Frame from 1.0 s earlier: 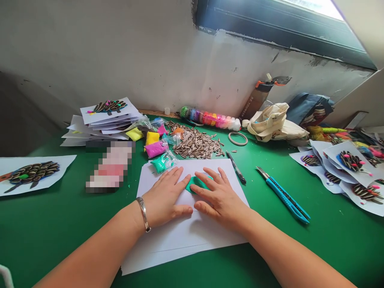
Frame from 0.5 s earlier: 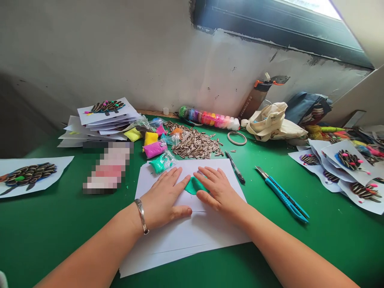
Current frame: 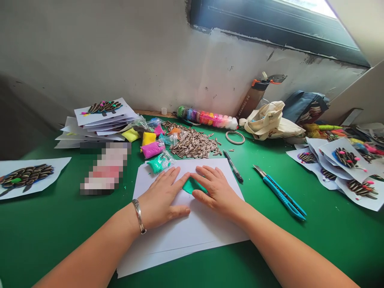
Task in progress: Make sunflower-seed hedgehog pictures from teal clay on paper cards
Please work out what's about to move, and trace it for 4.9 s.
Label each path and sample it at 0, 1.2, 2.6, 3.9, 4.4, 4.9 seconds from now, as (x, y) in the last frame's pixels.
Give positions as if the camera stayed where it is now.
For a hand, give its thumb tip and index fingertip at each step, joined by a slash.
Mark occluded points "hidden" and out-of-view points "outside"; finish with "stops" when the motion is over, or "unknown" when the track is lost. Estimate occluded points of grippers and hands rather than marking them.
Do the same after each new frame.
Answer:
right hand: (193, 192)/(190, 175) (208, 188)/(200, 173) (208, 189)/(200, 174) (212, 187)/(205, 174) (212, 186)/(205, 173) (212, 191)/(204, 175)

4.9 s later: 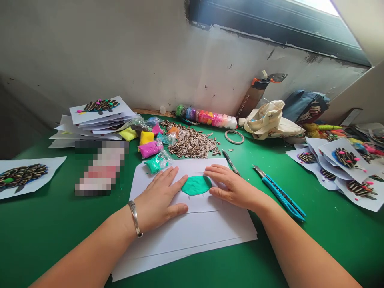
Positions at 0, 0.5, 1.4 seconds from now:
left hand: (186, 206)/(188, 178) (186, 205)/(184, 177) (202, 217)/(202, 187)
right hand: (211, 191)/(202, 175) (216, 183)/(209, 174) (211, 174)/(202, 172)

